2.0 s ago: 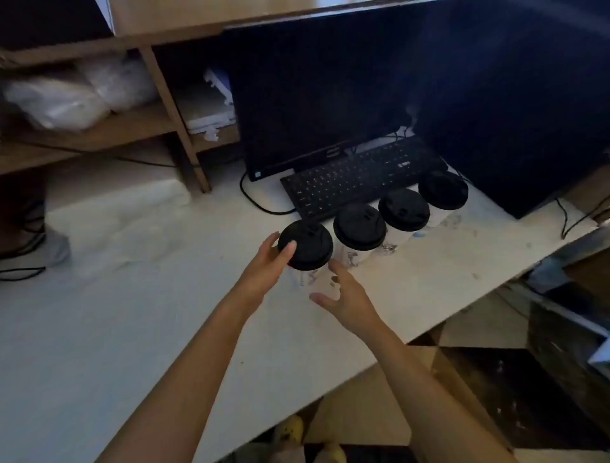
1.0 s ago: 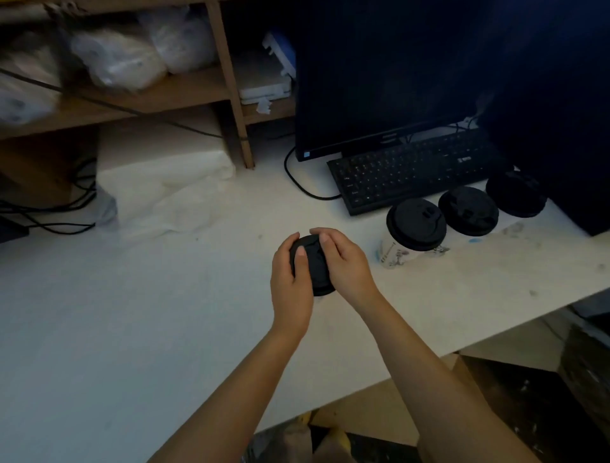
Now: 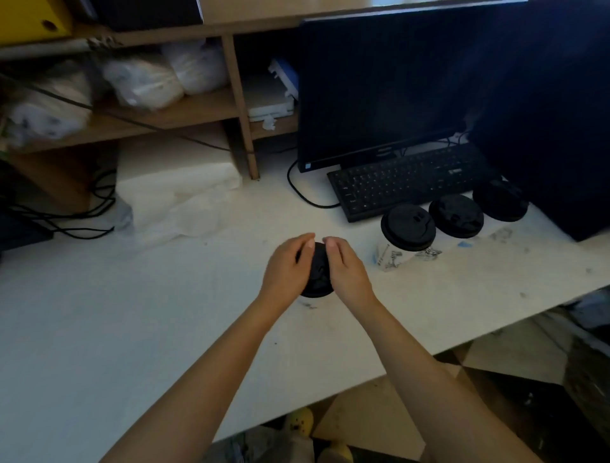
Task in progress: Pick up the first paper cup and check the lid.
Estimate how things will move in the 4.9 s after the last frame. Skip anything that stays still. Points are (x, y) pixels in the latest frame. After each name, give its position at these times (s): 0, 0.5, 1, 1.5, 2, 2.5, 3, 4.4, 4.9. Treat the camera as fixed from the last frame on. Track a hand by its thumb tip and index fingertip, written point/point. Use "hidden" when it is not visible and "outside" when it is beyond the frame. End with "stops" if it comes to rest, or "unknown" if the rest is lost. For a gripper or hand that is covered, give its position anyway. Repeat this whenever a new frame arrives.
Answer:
white paper cup with black lid: (315, 273) (317, 274) (317, 279) (320, 279) (318, 278) (315, 280) (315, 280) (302, 281) (320, 240)
left hand: (308, 240)/(311, 230) (313, 244)/(311, 233) (353, 268)/(327, 240) (343, 289)/(340, 261) (351, 276)/(338, 257) (345, 243)/(348, 222) (353, 240)/(339, 225) (333, 264)/(314, 251) (359, 204)/(336, 199)
right hand: (329, 240)/(319, 242) (340, 241)/(321, 240) (296, 298)/(310, 264) (298, 292)/(311, 264) (297, 295)/(311, 267) (297, 297)/(312, 267) (297, 298)/(314, 266) (290, 307)/(307, 266) (308, 268)/(324, 226)

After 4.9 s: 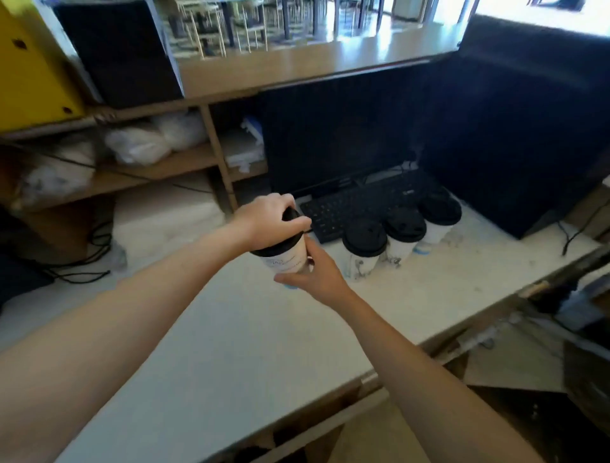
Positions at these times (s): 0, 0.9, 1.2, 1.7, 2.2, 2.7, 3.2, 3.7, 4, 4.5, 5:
white paper cup with black lid: (285, 250) (323, 77) (324, 72) (335, 74) (352, 75) (356, 101) (358, 81) (350, 64) (365, 78) (352, 80) (348, 130)
left hand: (310, 217)/(294, 216) (321, 42)/(301, 17) (303, 78)/outside (277, 0)/(316, 49) (328, 78)/outside (286, 29)/(323, 32) (336, 51)/(322, 16) (315, 38)/outside (344, 90)/(320, 47) (346, 122)/(334, 70) (350, 160)/(336, 132)
right hand: (278, 275)/(288, 239) (326, 121)/(358, 19) (396, 16)/(351, 77) (366, 118)/(396, 38) (443, 16)/(384, 78) (396, 114)/(416, 64) (458, 27)/(400, 58) (394, 77)/(411, 20) (419, 52)/(388, 54) (353, 45)/(360, 39) (338, 108)/(352, 100)

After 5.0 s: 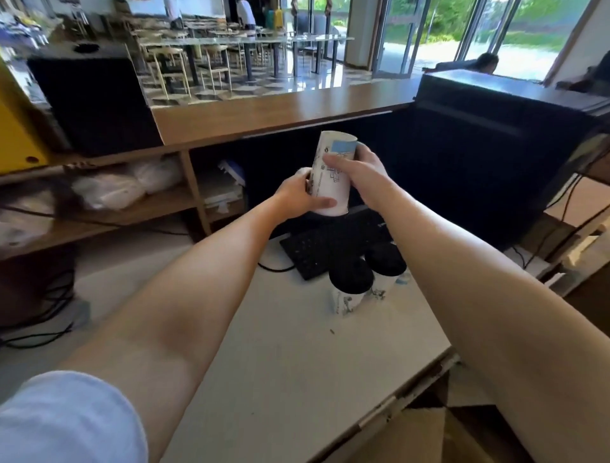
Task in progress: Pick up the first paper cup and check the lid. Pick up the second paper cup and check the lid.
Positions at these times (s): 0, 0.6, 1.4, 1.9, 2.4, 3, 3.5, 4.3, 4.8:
white paper cup with black lid: (332, 176) (333, 198) (332, 191) (315, 179) (249, 234) (209, 292) (201, 298) stops
left hand: (335, 203)/(319, 177) (333, 213)/(305, 201) (331, 185)/(327, 177) (319, 186)/(312, 157) (254, 246)/(243, 214) (212, 307)/(199, 276) (203, 316)/(191, 286) (308, 286)/(306, 278) (340, 266)/(342, 262)
right hand: (324, 157)/(334, 149) (336, 182)/(339, 180) (337, 230)/(343, 206) (316, 198)/(321, 168) (248, 256)/(259, 226) (210, 314)/(223, 279) (204, 319)/(215, 285) (336, 323)/(350, 311) (341, 300)/(358, 276)

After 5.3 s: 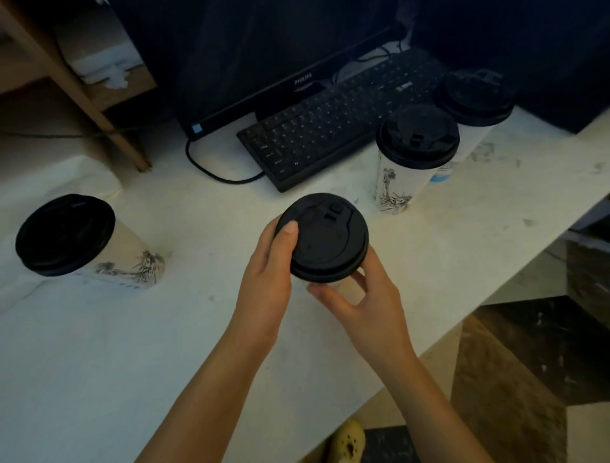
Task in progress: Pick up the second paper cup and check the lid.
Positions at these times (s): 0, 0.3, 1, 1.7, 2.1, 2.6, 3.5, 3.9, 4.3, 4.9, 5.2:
white paper cup with black lid: (322, 243) (323, 244) (328, 240) (321, 248) (324, 251) (318, 254) (317, 252) (317, 248) (313, 248) (296, 241) (295, 240)
left hand: (295, 224)/(308, 208) (291, 186)/(295, 162) (311, 194)/(325, 179) (293, 212)/(299, 195) (303, 205)/(306, 192) (361, 213)/(350, 200) (362, 205)/(345, 180) (353, 208)/(333, 212) (377, 200)/(357, 191) (343, 171)/(317, 182) (327, 191)/(316, 193)
right hand: (304, 282)/(335, 226) (387, 204)/(366, 179) (348, 194)/(320, 190) (327, 196)/(301, 206) (338, 191)/(308, 192) (298, 299)/(322, 221) (297, 292)/(316, 229) (304, 300)/(314, 225) (291, 291)/(322, 232) (282, 285)/(312, 231) (278, 289)/(303, 230)

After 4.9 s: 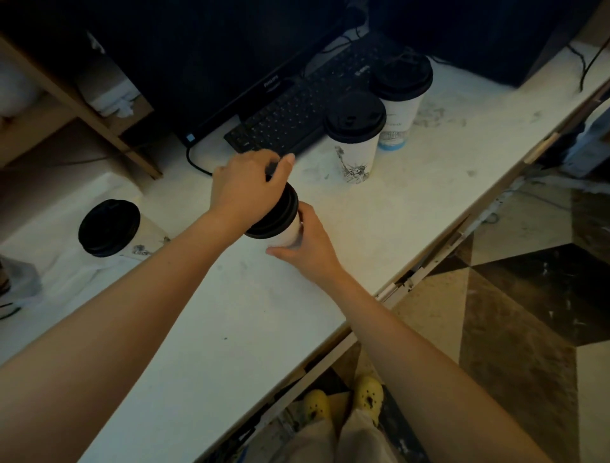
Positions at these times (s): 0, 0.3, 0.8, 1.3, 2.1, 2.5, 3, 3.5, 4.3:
white paper cup with black lid: (273, 214) (273, 214) (275, 214) (265, 204) (246, 171) (244, 153) (245, 155) (259, 163) (246, 148)
left hand: (290, 155)/(280, 166) (286, 171)/(283, 175) (285, 171)/(277, 182) (276, 144)/(286, 163) (224, 153)/(213, 137) (225, 168)/(177, 93) (139, 112)/(218, 131) (225, 158)/(207, 125) (139, 79)/(221, 123)
right hand: (266, 248)/(287, 205) (264, 252)/(281, 206) (269, 252)/(282, 206) (260, 245)/(279, 194) (257, 199)/(274, 119) (278, 98)/(275, 143) (280, 153)/(287, 105) (315, 90)/(286, 134) (283, 143)/(282, 110)

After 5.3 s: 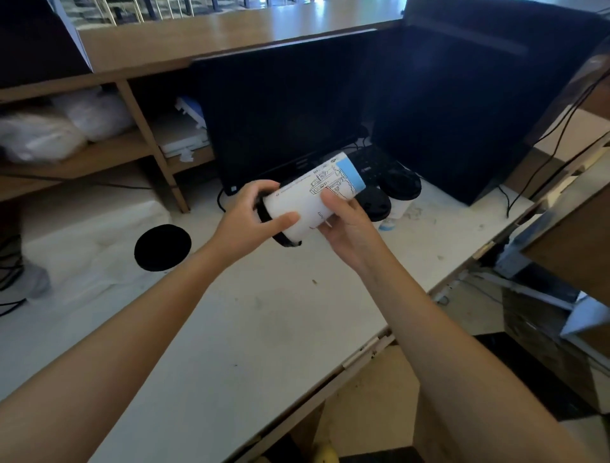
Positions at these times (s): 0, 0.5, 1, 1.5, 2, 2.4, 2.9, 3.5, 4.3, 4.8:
white paper cup with black lid: (310, 199) (296, 175) (296, 176) (293, 187) (280, 194) (282, 190) (278, 172) (231, 178) (58, 292) (98, 303)
left hand: (298, 214)/(281, 183) (300, 203)/(282, 167) (299, 204)/(283, 172) (259, 190)/(294, 205) (254, 174)/(261, 187) (269, 172)/(259, 172) (286, 169)/(276, 159) (246, 180)/(229, 152) (75, 307)/(53, 270) (108, 322)/(92, 289)
right hand: (319, 195)/(318, 178) (279, 180)/(301, 155) (278, 181)/(301, 155) (287, 186)/(300, 176) (311, 190)/(311, 191) (289, 206)/(293, 184) (279, 203)/(292, 170) (238, 185)/(241, 131) (63, 310)/(66, 248) (107, 320)/(115, 271)

